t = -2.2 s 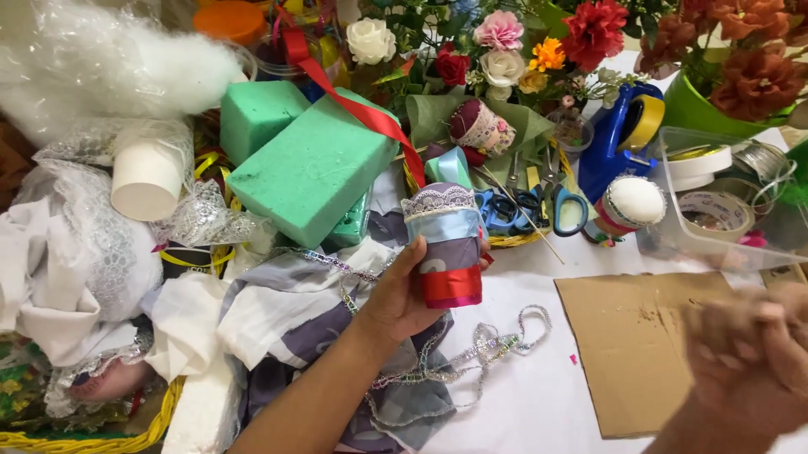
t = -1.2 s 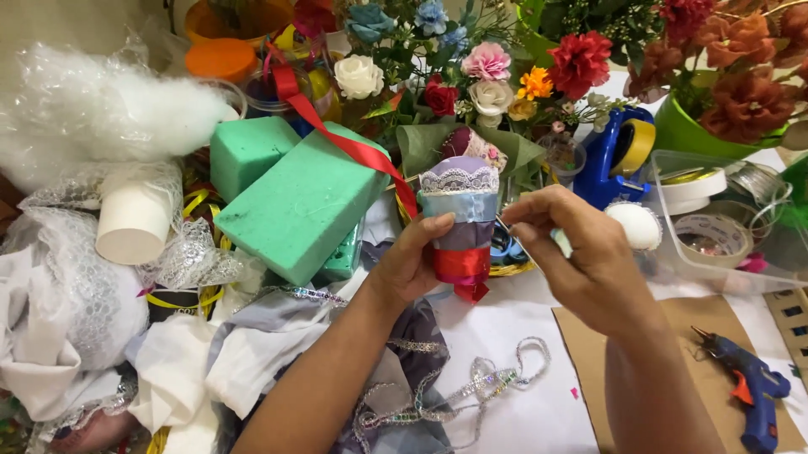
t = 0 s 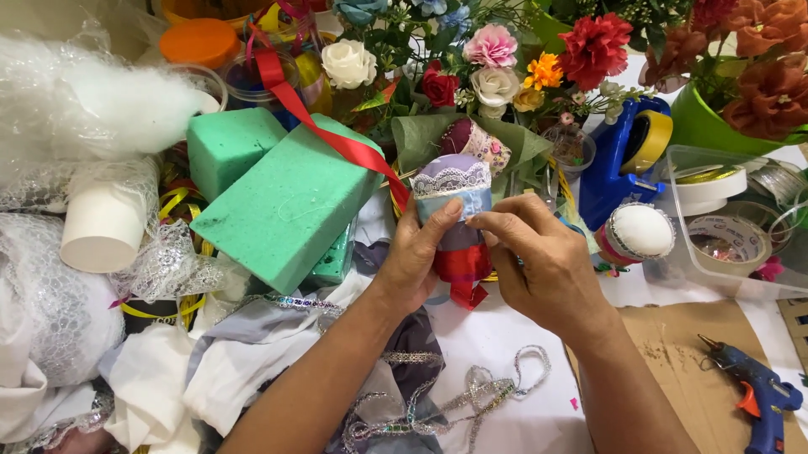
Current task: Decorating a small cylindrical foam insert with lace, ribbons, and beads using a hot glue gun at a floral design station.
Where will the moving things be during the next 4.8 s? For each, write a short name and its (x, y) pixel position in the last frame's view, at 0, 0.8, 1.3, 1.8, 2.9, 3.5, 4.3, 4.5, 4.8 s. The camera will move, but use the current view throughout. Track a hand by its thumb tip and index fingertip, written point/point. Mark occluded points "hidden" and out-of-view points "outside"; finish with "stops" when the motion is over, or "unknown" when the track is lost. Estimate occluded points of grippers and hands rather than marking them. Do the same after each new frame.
cup decorated with lace and ribbons: (454, 217) (454, 208) (456, 213) (459, 222) (427, 199) (431, 203) (424, 201) (436, 205) (502, 288)
left hand: (455, 202)/(452, 185) (471, 218)/(423, 167) (471, 210)/(440, 175) (475, 218)/(457, 183) (426, 179)/(425, 168) (436, 187)/(424, 169) (427, 183)/(419, 160) (437, 193)/(426, 161) (514, 329)/(505, 235)
right hand: (497, 231)/(475, 217) (494, 224)/(492, 225) (506, 226)/(499, 232) (521, 212)/(500, 218) (474, 252)/(469, 256) (487, 238)/(487, 243) (493, 232)/(489, 236) (505, 227)/(510, 222) (636, 245)/(609, 241)

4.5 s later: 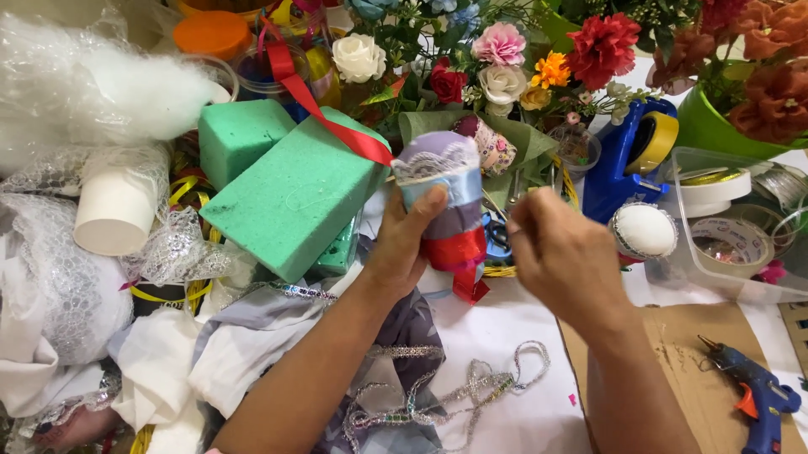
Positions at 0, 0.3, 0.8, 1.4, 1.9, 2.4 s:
cup decorated with lace and ribbons: (443, 202) (507, 285) (497, 328) stops
left hand: (445, 190)/(433, 159) (519, 327)/(511, 234) (484, 370)/(503, 268) (529, 253)/(513, 249) (507, 240)/(507, 257) (484, 205)/(488, 207)
right hand: (512, 226)/(517, 221) (643, 246)/(616, 242) (590, 246)/(584, 217) (524, 244)/(530, 189) (501, 245)/(482, 216) (560, 216)/(501, 224)

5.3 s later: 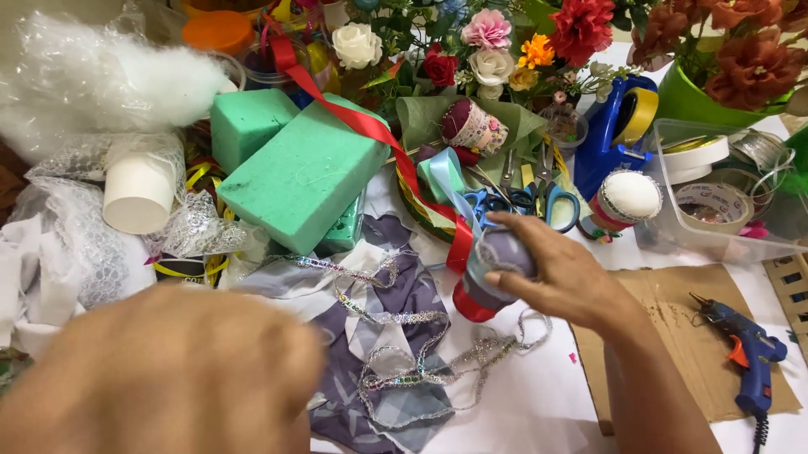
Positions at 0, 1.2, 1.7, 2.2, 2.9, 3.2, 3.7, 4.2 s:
cup decorated with lace and ribbons: (495, 271) (480, 250) (461, 253) (465, 246) (467, 254) (455, 248) (453, 246) (463, 255)
blue hot glue gun: (750, 340) (750, 340) (750, 340) (750, 340) (752, 345) (747, 344) (805, 344) (625, 366)
left hand: (63, 447)/(93, 450) (454, 227)/(465, 208) (441, 226)/(461, 222) (440, 224)/(454, 213) (450, 235)/(459, 230) (434, 223)/(460, 222) (425, 215)/(459, 219) (447, 225)/(458, 226)
right hand: (492, 276)/(489, 221) (512, 248)/(511, 191) (550, 247)/(559, 202) (568, 238)/(560, 209) (751, 361)/(777, 378) (737, 368)/(762, 379) (784, 383)/(795, 376) (604, 369)/(632, 339)

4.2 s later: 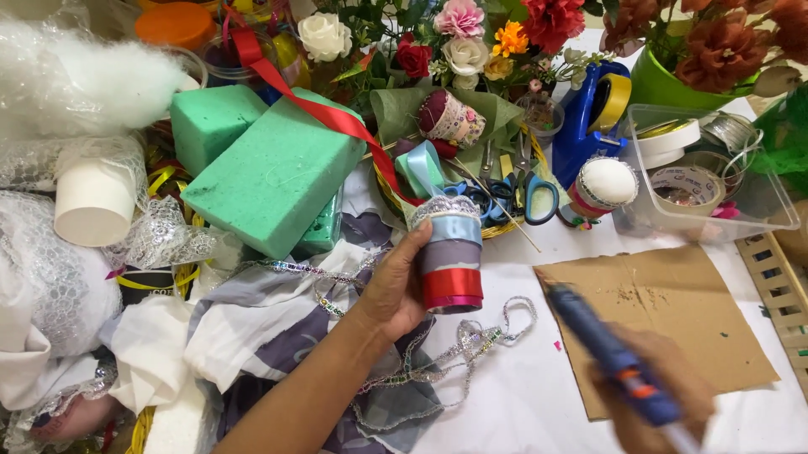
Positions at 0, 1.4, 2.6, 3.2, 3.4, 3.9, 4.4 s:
blue hot glue gun: (615, 358) (512, 321) (526, 318) (511, 324) (516, 323) (528, 317) (524, 297)
left hand: (431, 224)/(443, 224) (433, 228)/(431, 229) (430, 227)/(428, 223) (436, 230)/(431, 227) (433, 230)/(428, 224) (426, 224)/(431, 220) (436, 240)/(415, 210)
right hand: (593, 360)/(620, 329) (529, 344)/(534, 311) (547, 334)/(544, 325) (545, 349)/(533, 327) (547, 344)/(538, 328) (539, 330)/(546, 324) (541, 332)/(548, 293)

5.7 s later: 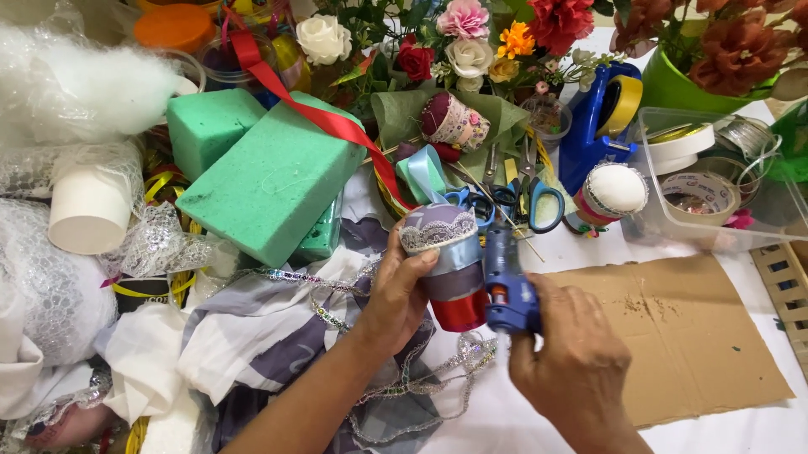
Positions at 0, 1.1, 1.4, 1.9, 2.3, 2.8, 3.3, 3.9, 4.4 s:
cup decorated with lace and ribbons: (447, 266) (429, 268) (433, 272) (437, 270) (440, 270) (438, 269) (437, 268) (436, 265) (444, 263)
blue hot glue gun: (508, 288) (535, 321) (507, 338) (497, 339) (511, 334) (523, 331) (519, 344) (686, 304) (685, 314)
left hand: (432, 253)/(426, 213) (389, 217)/(454, 229) (414, 224)/(447, 231) (420, 229)/(435, 224) (421, 229)/(433, 226) (418, 226)/(429, 225) (420, 231)/(425, 225) (415, 230)/(404, 218) (426, 236)/(421, 212)
right hand: (528, 315)/(535, 274) (536, 333)/(538, 309) (539, 363)/(521, 320) (511, 361)/(520, 323) (544, 375)/(539, 331) (537, 346)/(544, 337) (548, 357)/(537, 336) (695, 344)/(708, 316) (584, 265)/(598, 267)

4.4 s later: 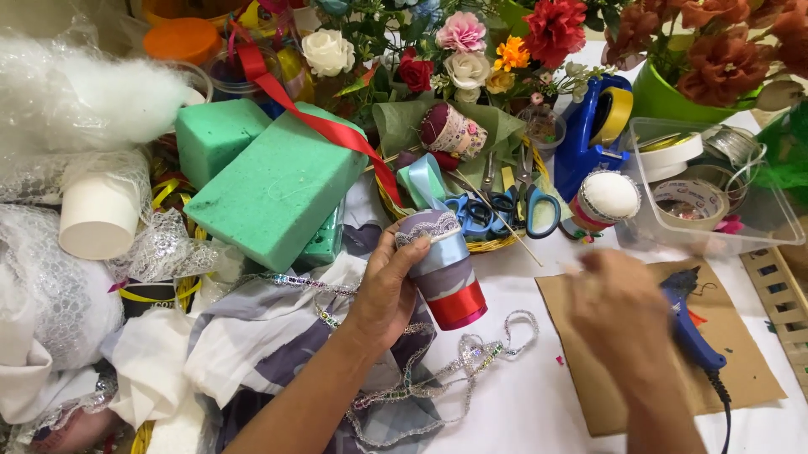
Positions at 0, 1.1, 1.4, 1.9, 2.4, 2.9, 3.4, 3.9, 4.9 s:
cup decorated with lace and ribbons: (442, 269) (441, 248) (442, 247) (443, 246) (446, 252) (450, 258) (452, 258) (452, 257) (474, 278)
thin wooden skewer: (502, 222) (456, 249) (466, 249) (484, 260) (487, 257) (489, 257) (494, 252) (490, 236) (576, 223)
left hand: (425, 242)/(419, 219) (442, 254)/(393, 231) (448, 259)/(398, 231) (454, 268)/(402, 225) (458, 276)/(411, 227) (460, 284)/(420, 227) (457, 275)/(414, 227) (460, 277)/(413, 227) (454, 300)/(445, 226)
right hand: (578, 270)/(592, 272) (477, 331)/(471, 331) (491, 326)/(487, 327) (516, 328)/(507, 328) (521, 319)/(516, 324) (532, 319)/(526, 325) (518, 313)/(514, 319) (509, 311)/(507, 317) (549, 289)/(541, 297)

